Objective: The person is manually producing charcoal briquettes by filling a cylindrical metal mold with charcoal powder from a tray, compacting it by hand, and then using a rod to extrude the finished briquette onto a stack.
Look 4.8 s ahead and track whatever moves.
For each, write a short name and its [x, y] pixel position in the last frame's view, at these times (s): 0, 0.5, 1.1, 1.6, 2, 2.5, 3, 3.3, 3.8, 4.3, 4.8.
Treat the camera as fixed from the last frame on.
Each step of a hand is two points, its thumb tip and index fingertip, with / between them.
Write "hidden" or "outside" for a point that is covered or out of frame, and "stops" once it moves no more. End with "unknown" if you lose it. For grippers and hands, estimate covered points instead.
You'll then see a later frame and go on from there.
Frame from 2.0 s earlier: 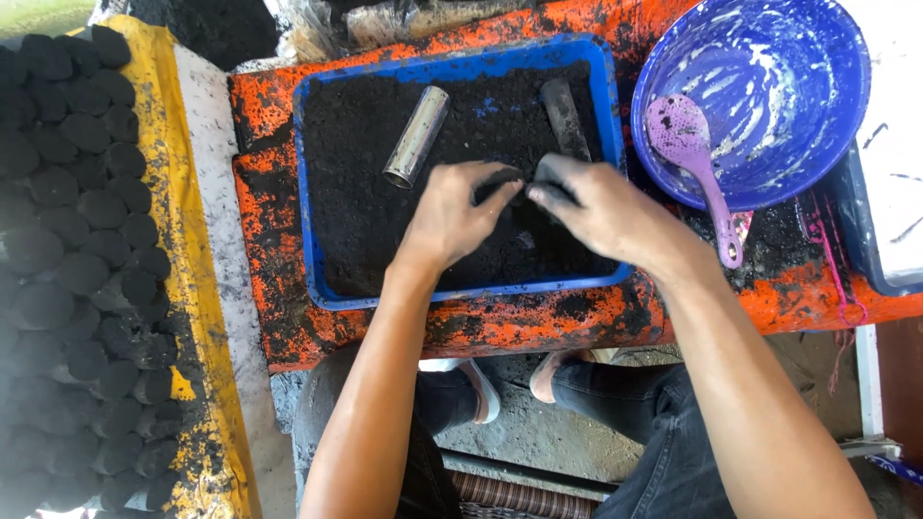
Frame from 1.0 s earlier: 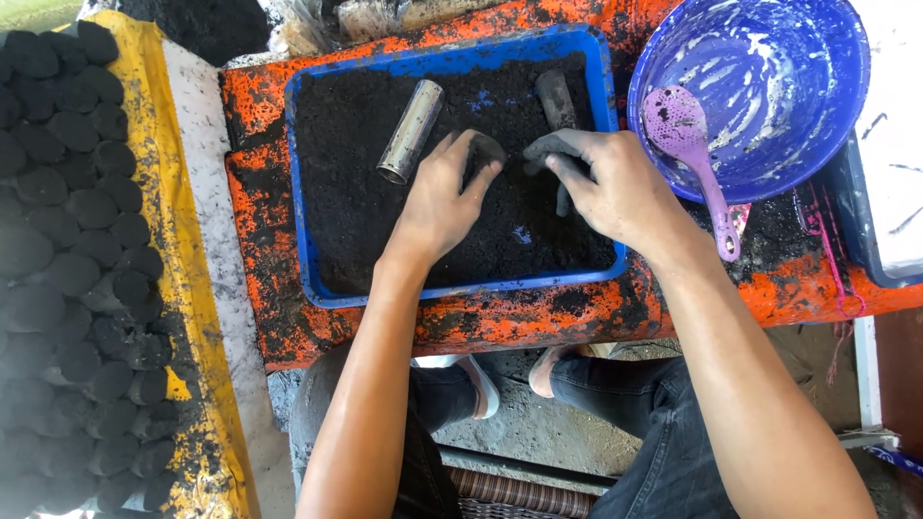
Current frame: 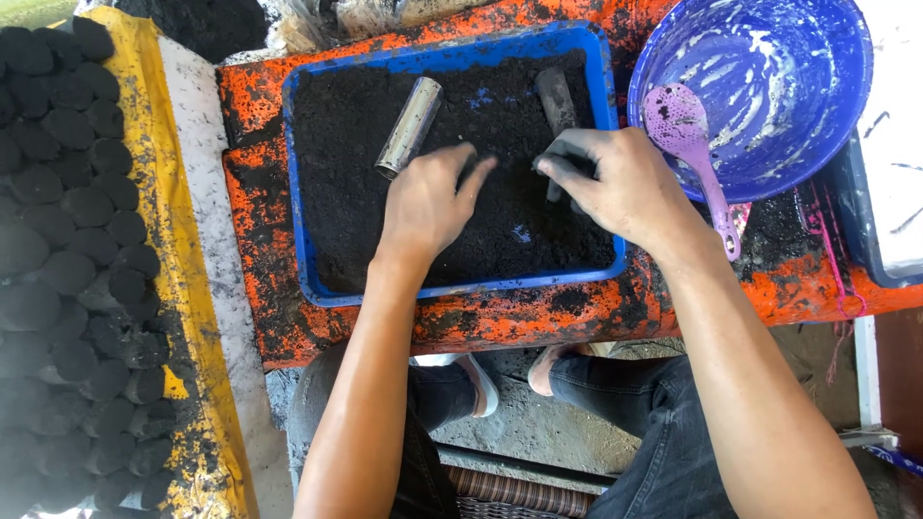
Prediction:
left hand: [490, 165]/[475, 157] [573, 255]/[536, 152] [532, 207]/[519, 195] [514, 162]/[490, 208] [509, 165]/[492, 191] [505, 183]/[491, 178] [584, 252]/[531, 158] [542, 221]/[542, 179] [522, 150]/[505, 185] [520, 179]/[514, 149] [495, 159]/[475, 158]
right hand: [547, 169]/[547, 180] [547, 167]/[554, 153] [549, 166]/[552, 163] [551, 169]/[554, 172] [549, 170]/[554, 178] [546, 173]/[550, 179] [558, 166]/[561, 162] [555, 170]/[557, 167] [566, 165]/[564, 159] [560, 173]/[558, 163] [550, 214]/[540, 201]

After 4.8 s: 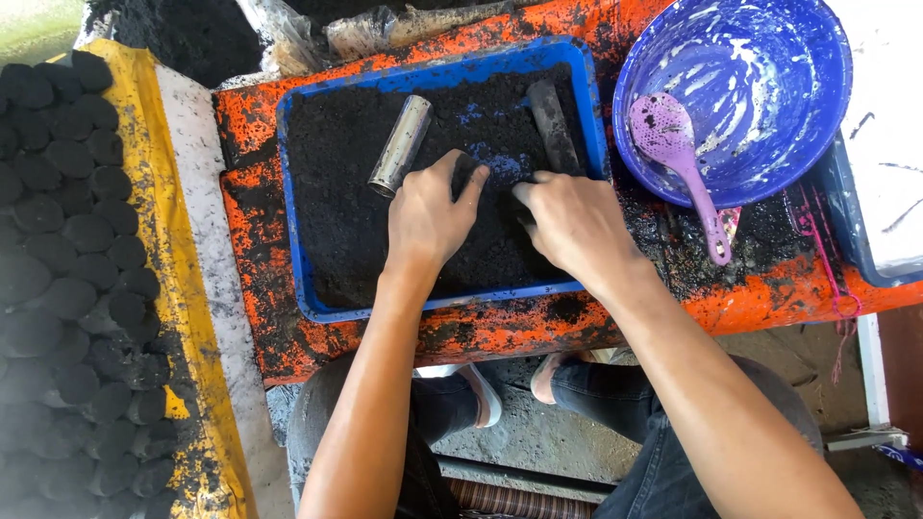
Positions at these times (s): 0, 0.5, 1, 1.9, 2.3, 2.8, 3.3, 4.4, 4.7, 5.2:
left hand: [482, 171]/[464, 170] [509, 235]/[499, 186] [499, 207]/[483, 185] [468, 175]/[459, 147] [484, 204]/[473, 165] [505, 219]/[513, 200] [491, 213]/[488, 181] [492, 160]/[474, 164] [483, 164]/[462, 134] [465, 157]/[455, 145]
right hand: [540, 222]/[530, 210] [509, 186]/[516, 177] [519, 190]/[530, 188] [507, 216]/[504, 200] [511, 180]/[515, 187] [515, 174]/[517, 166] [529, 174]/[537, 181] [447, 290]/[443, 278] [500, 250]/[505, 237] [485, 290]/[492, 243]

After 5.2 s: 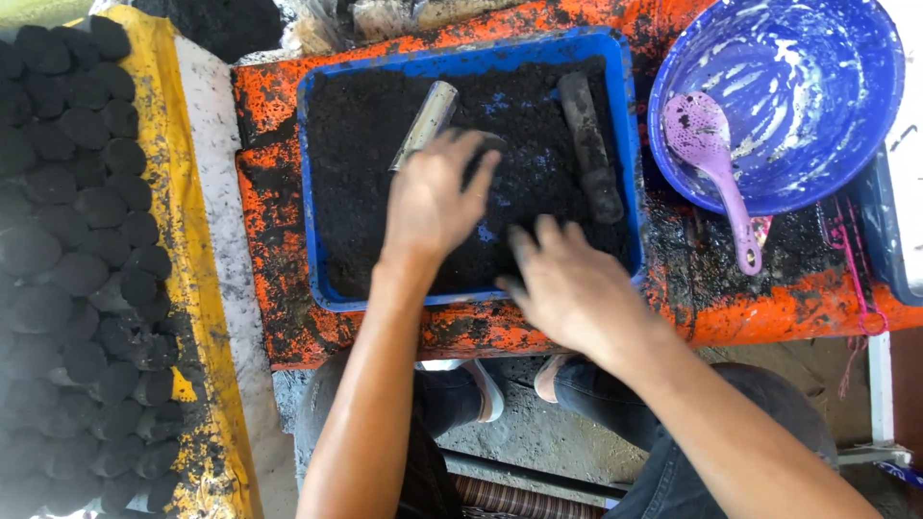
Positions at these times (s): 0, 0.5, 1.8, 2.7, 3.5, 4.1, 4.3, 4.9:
cylindrical metal mold: [425, 127] [435, 136] [521, 199] [514, 197] [473, 185] [478, 194] [478, 198] [475, 182]
left hand: [497, 150]/[486, 137] [433, 171]/[409, 125] [497, 133]/[529, 164] [474, 154]/[535, 167] [460, 128]/[473, 123] [465, 146]/[463, 131] [469, 143]/[478, 128] [425, 136]/[471, 128]
right hand: [509, 290]/[517, 242] [495, 276]/[489, 249] [619, 81]/[578, 96] [590, 81]/[530, 118] [537, 287]/[539, 254] [488, 277]/[500, 248] [484, 279]/[493, 260] [579, 40]/[534, 74]

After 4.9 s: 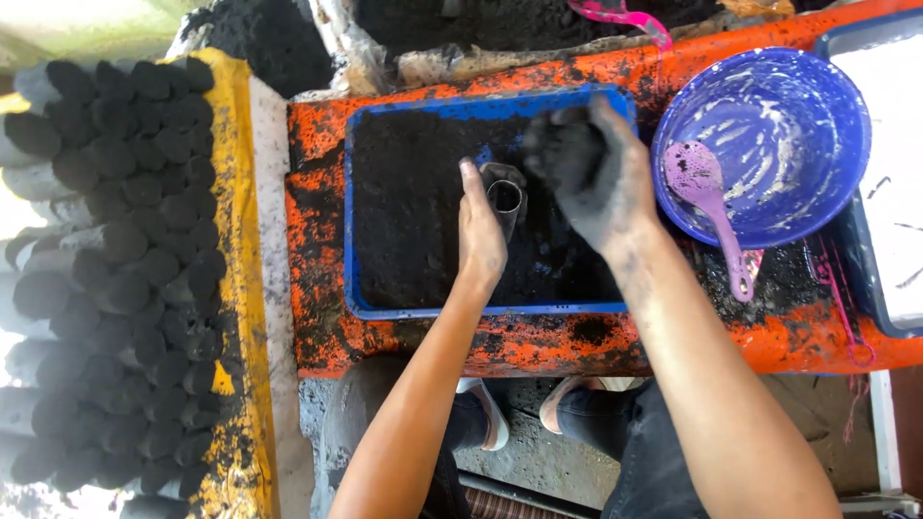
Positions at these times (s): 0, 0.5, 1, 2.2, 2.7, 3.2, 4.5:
left hand: [465, 167]/[499, 164] [476, 162]/[524, 182] [494, 169]/[518, 198] [489, 163]/[482, 164] [484, 170]/[486, 160] [500, 165]/[483, 148] [504, 174]/[520, 175]
right hand: [595, 97]/[559, 122] [568, 120]/[533, 136] [553, 194]/[559, 184] [598, 149]/[582, 173] [564, 133]/[526, 141] [528, 287]/[525, 263] [507, 301]/[498, 285]

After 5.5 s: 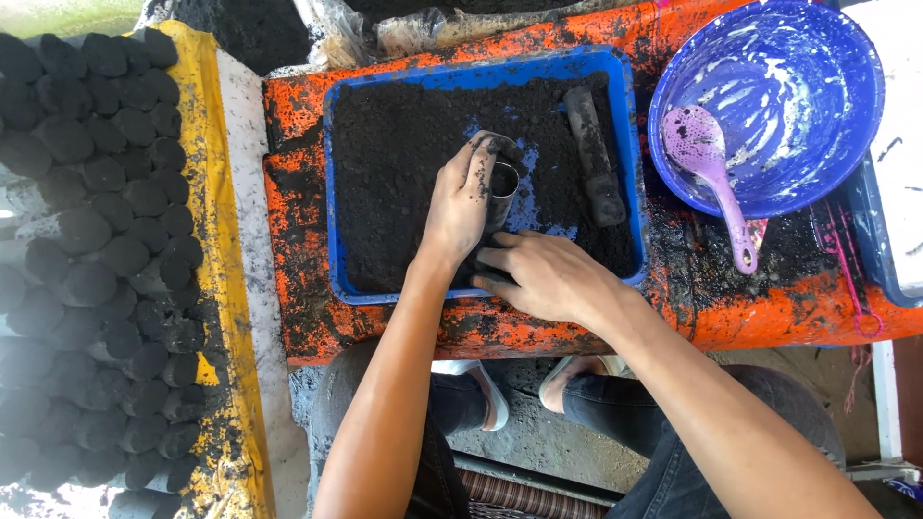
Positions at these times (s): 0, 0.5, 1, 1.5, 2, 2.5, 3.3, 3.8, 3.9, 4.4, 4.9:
left hand: [485, 144]/[510, 154] [488, 143]/[514, 162] [485, 143]/[499, 133] [483, 147]/[506, 173] [479, 140]/[501, 158] [487, 141]/[504, 156] [481, 141]/[499, 131] [489, 146]/[504, 125] [486, 145]/[498, 124] [480, 147]/[477, 136] [476, 152]/[491, 135]
right hand: [481, 285]/[478, 261] [524, 218]/[523, 225] [585, 77]/[521, 91] [540, 262]/[544, 231] [475, 290]/[498, 264] [500, 266]/[507, 275] [526, 156]/[533, 145] [498, 289]/[503, 263] [499, 280]/[504, 261] [617, 100]/[595, 136] [513, 230]/[495, 179]

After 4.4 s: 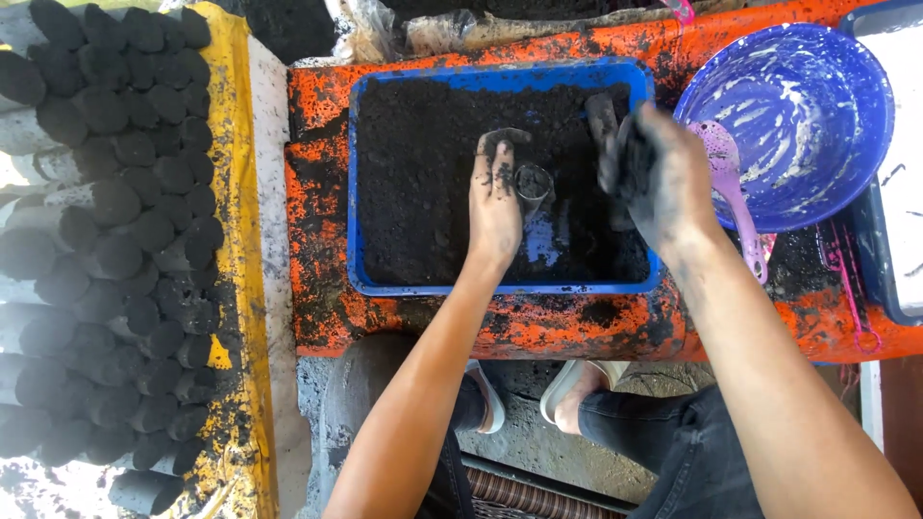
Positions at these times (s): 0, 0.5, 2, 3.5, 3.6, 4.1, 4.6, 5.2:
cylindrical metal mold: [529, 193] [528, 194] [527, 193] [529, 206] [529, 206] [517, 215] stops
dark tamping rod: [607, 144] [607, 144] [607, 144] [632, 150] [635, 144] [610, 186] [569, 186] [536, 185]
left hand: [516, 146]/[508, 136] [509, 152]/[524, 137] [515, 159]/[529, 147] [518, 251]/[471, 163] [535, 243]/[474, 169] [539, 228]/[523, 188] [541, 232]/[507, 185] [537, 232]/[513, 188]
right hand: [655, 109]/[629, 143] [549, 227]/[533, 177] [585, 222]/[533, 179] [602, 176]/[650, 171] [617, 154]/[656, 146] [606, 180]/[660, 135] [576, 175]/[625, 147] [531, 191]/[627, 168]

